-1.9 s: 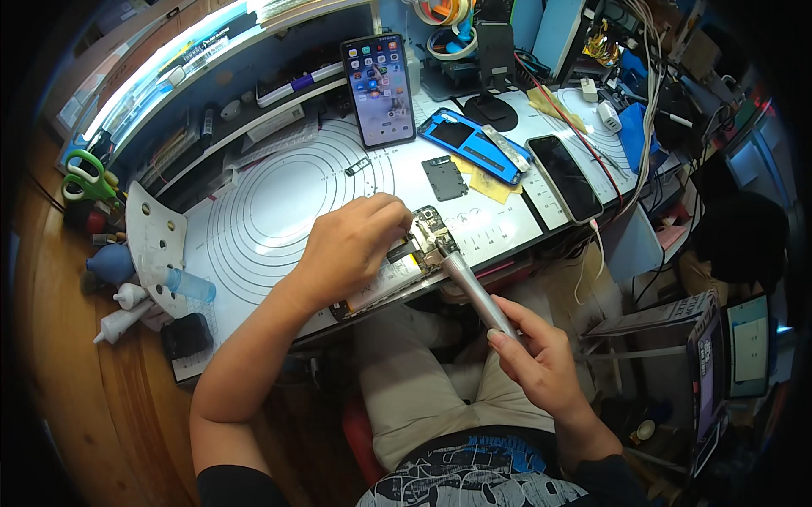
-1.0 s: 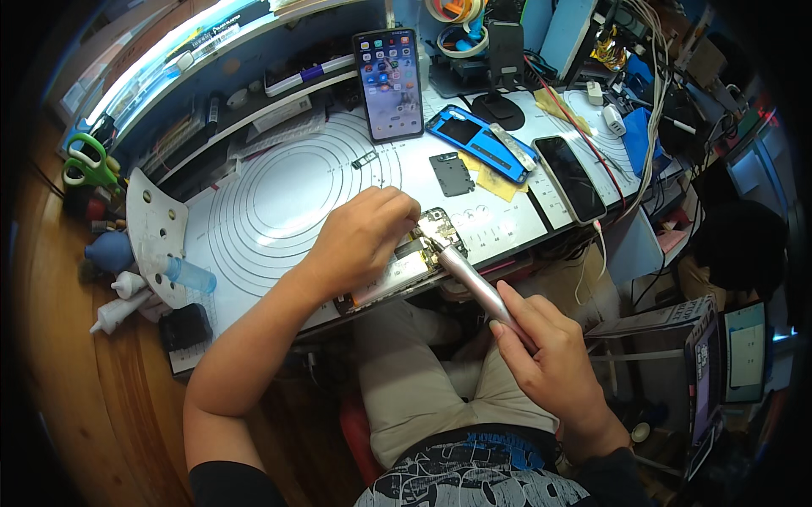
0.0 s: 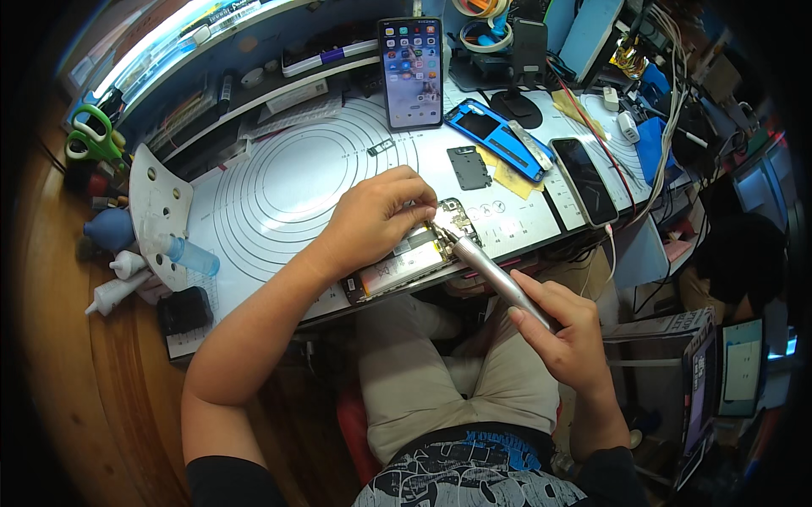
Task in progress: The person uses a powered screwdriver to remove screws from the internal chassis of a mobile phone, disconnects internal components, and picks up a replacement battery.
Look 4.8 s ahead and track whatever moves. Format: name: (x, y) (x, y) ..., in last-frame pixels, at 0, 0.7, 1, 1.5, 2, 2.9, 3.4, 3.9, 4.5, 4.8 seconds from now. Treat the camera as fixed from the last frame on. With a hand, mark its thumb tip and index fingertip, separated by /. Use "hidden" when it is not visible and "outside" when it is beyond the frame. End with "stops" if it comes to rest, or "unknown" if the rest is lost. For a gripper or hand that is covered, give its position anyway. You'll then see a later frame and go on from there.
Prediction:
silver pen-shaped powered screwdriver: (500, 281) (500, 280) (499, 280) (498, 281) (486, 284) (479, 294) (478, 293) stops
phone battery with yellow edges: (402, 260) (402, 261) (401, 260) (416, 253) (417, 248) stops
left hand: (428, 215)/(426, 208) (414, 219)/(430, 213) (416, 224)/(431, 203) (423, 279)/(417, 207) stops
right hand: (518, 316)/(517, 273) (514, 314)/(518, 273) (514, 313)/(516, 274) (513, 319)/(513, 280) (491, 326)/(485, 294) (482, 334)/(471, 300) (479, 332)/(469, 298) stops

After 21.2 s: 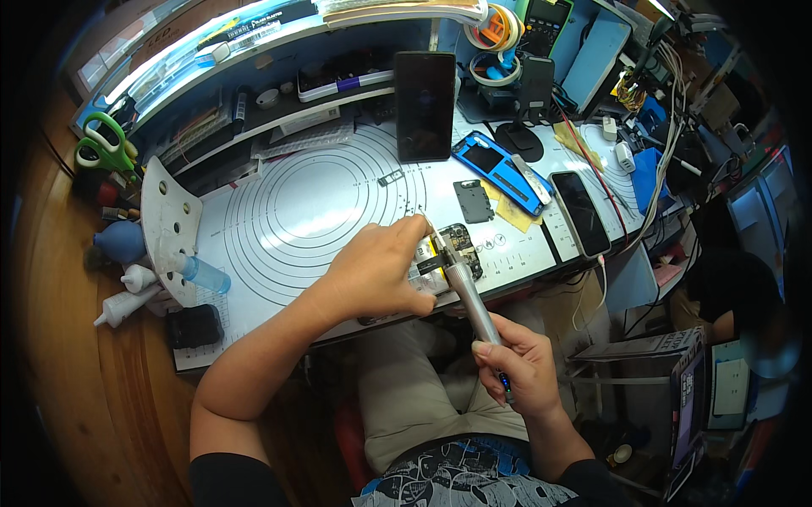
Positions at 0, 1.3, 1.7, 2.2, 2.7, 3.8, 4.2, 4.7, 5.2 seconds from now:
silver pen-shaped powered screwdriver: hidden (517, 312) (515, 326) (528, 338) (575, 271) (608, 212) (612, 222) stops
phone battery with yellow edges: (421, 269) (418, 270) (413, 269) (402, 271) (405, 271) (421, 268) (411, 270) (400, 269) (499, 188)
left hand: (424, 298)/(420, 240) (420, 294)/(423, 236) (419, 295)/(417, 236) (416, 289)/(410, 226) (416, 288)/(404, 237) (421, 265)/(430, 241) (410, 283)/(403, 233) (341, 272)/(351, 243) (345, 273)/(357, 242)

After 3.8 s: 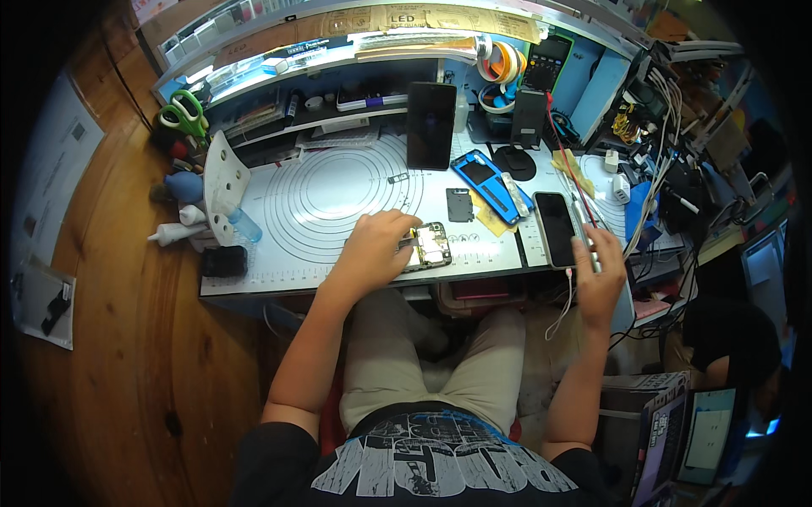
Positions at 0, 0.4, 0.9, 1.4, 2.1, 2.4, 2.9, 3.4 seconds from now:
phone battery with yellow edges: (409, 250) (398, 249) (391, 247) (469, 192) (440, 323) (437, 318) (442, 318) (451, 287)
left hand: (409, 248)/(420, 230) (397, 259)/(399, 220) (346, 241)/(358, 221) (349, 241)/(362, 221) (424, 336)/(428, 327) (425, 324)/(424, 322) (430, 322)/(427, 323) (464, 337)/(429, 253)
right hand: (577, 244)/(586, 226) (433, 269)/(434, 258) (427, 247)/(430, 244) (491, 201)/(506, 171) (461, 318)/(460, 294) (452, 323)/(451, 315) (459, 323)/(455, 317) (477, 309)/(472, 290)

